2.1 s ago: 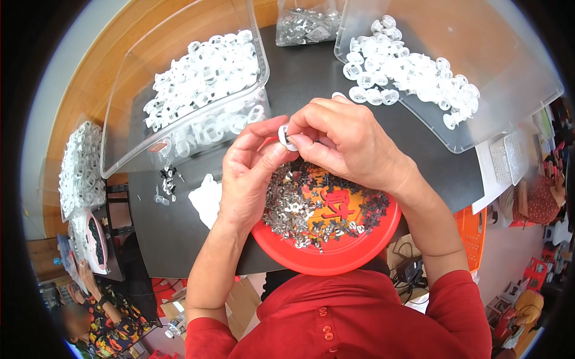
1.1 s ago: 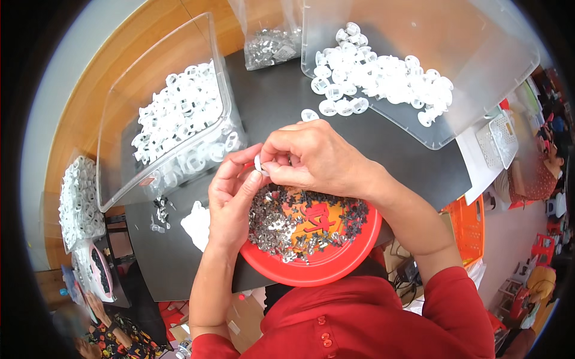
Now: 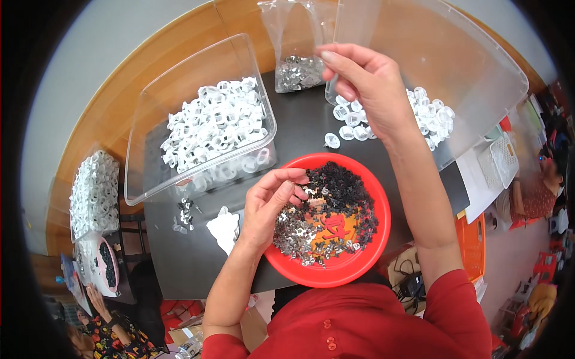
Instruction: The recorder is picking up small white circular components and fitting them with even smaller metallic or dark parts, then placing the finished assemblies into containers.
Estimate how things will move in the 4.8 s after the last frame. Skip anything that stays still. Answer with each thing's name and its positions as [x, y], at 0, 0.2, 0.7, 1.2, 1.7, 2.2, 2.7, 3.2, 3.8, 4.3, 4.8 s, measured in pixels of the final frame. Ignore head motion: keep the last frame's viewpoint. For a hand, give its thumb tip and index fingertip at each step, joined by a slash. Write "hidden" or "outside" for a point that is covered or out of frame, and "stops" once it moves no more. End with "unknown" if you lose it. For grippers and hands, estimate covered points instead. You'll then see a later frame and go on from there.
white round plastic component: [332, 140] [332, 140] [325, 138] [305, 173] [301, 181] [298, 182] [293, 176] [285, 179] stops
left hand: [292, 182]/[303, 173] [291, 184]/[303, 176] [294, 189]/[300, 172] [293, 184]/[292, 164] [286, 181]/[291, 169] [282, 175]/[289, 169] [287, 178]/[284, 163] [267, 170]/[279, 160] [268, 170]/[282, 160] stops
right hand: [329, 57]/[318, 53] [340, 105]/[337, 103] [328, 137]/[328, 131] [308, 164]/[303, 163] [304, 169]/[295, 164] [303, 173]/[300, 167] [299, 175]/[305, 180] [316, 179]/[313, 177] [316, 187]/[315, 185] [318, 189]/[318, 187] [317, 194]/[317, 192]

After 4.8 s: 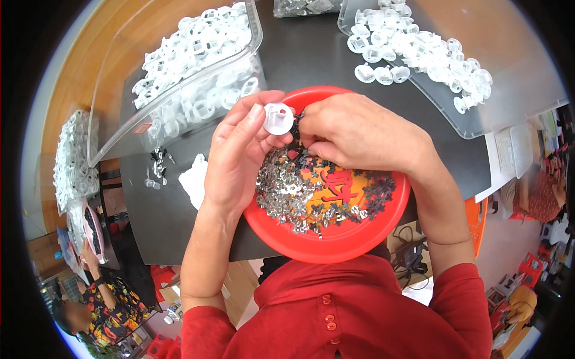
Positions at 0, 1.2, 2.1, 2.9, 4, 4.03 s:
white round plastic component: [278, 118] [268, 133] [284, 111] [277, 109] stops
small silver metal clip: hidden [291, 107] [286, 105] [275, 108] stops
left hand: [254, 106]/[279, 95] [279, 119]/[281, 116] [274, 113]/[282, 89] [265, 110]/[273, 88] [271, 116]/[274, 89] [270, 115]/[274, 90]
right hand: [319, 141]/[319, 139] [301, 108]/[298, 102] [300, 103]/[309, 96] [296, 112]/[296, 104] [292, 100]/[295, 105] [292, 101]/[295, 105]

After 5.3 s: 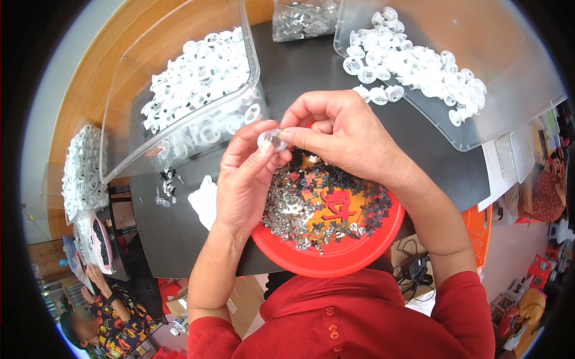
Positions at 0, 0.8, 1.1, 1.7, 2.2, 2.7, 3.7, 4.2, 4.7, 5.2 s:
white round plastic component: [272, 141] [271, 141] [271, 139] [266, 139] [264, 143] [268, 158] [238, 54] [244, 44] [249, 36] [254, 29]
small black plastic insert: hidden hidden hidden hidden hidden hidden [229, 35] [247, 28] [249, 30] [255, 15]
left hand: [265, 144]/[271, 121] [264, 145]/[272, 119] [264, 143]/[273, 117] [255, 144]/[266, 118] [254, 143]/[263, 127] [255, 143]/[263, 142] [213, 44]/[236, 38] [234, 39]/[250, 34] [235, 40]/[249, 35] [224, 28]/[260, 4]
right hand: [288, 133]/[289, 136] [288, 136]/[289, 136] [286, 136]/[289, 132] [326, 160]/[327, 157] [318, 172]/[323, 168] [293, 147]/[291, 139] [275, 19]/outside [282, 28]/[275, 5] [278, 34]/[278, 14] [287, 21]/[294, 6]

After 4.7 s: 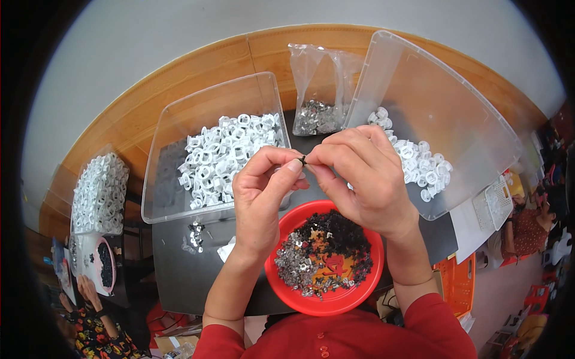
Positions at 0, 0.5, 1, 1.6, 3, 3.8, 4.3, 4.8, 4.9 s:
white round plastic component: hidden hidden hidden hidden hidden [331, 156] [292, 142] [295, 160] [295, 160]
left hand: [293, 163]/[299, 159] [286, 152]/[304, 131] [283, 151]/[296, 134] [286, 169]/[288, 145] [260, 148]/[283, 140] [329, 174]/[325, 137] [293, 146]/[282, 113] [280, 160]/[274, 114] [274, 173]/[273, 122]
right hand: [318, 167]/[323, 162] [322, 157]/[329, 152] [318, 162]/[322, 156] [310, 171]/[313, 162] [354, 157]/[360, 153] [342, 149]/[337, 145] [325, 150]/[321, 143] [330, 216]/[330, 212] [328, 217]/[326, 213]

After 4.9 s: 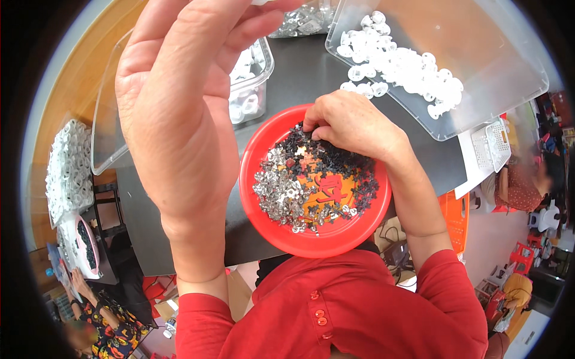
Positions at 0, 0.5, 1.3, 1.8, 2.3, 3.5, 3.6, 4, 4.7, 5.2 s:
white round plastic component: outside [269, 1] [273, 5] [234, 41] [248, 50] [245, 45] [263, 35] [281, 11] [279, 12] [285, 18]
small silver metal clip: hidden hidden [293, 137] [300, 14] [307, 15] [308, 24] [311, 3] [284, 7] [289, 10] [285, 19]
left hand: outside [157, 43]/outside outside [272, 16]/[281, 8] [292, 38]/[285, 20] [278, 32]/[289, 29] [262, 13]/[290, 8] [258, 7]/outside [266, 18]/outside [276, 25]/outside
right hand: [318, 129]/[315, 125] [317, 142]/[318, 133] [306, 142]/[303, 136] [313, 23]/[312, 13] [313, 18]/[307, 8] [328, 24]/[333, 11] [331, 10]/[336, 2] [308, 14]/[312, 5] [304, 26]/[305, 2] [304, 14]/[301, 2]

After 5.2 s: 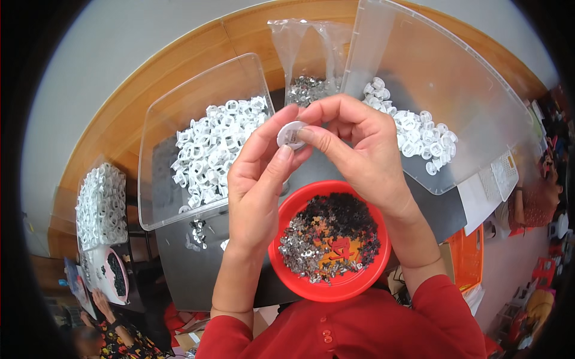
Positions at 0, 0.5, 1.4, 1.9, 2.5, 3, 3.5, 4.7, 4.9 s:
white round plastic component: [293, 135] [279, 143] [257, 142] [239, 141] [234, 133] [232, 130] [246, 137] [265, 141] [269, 146]
small silver metal clip: [293, 136] [282, 145] [258, 145] [241, 145] [236, 138] [234, 134] [248, 140] [268, 145] [271, 150]
left hand: [287, 146]/[286, 109] [276, 151]/[279, 122] [241, 152]/[250, 110] [218, 167]/[230, 104] [212, 163]/[227, 103] [209, 162]/[225, 105] [222, 171]/[239, 104] [235, 172]/[254, 106] [232, 175]/[259, 107]
right hand: [306, 132]/[303, 119] [302, 140]/[299, 130] [384, 154]/[385, 151] [355, 213]/[356, 210] [363, 234]/[363, 228] [359, 235]/[361, 231] [360, 234]/[362, 228] [355, 241]/[358, 236] [359, 241]/[361, 241]

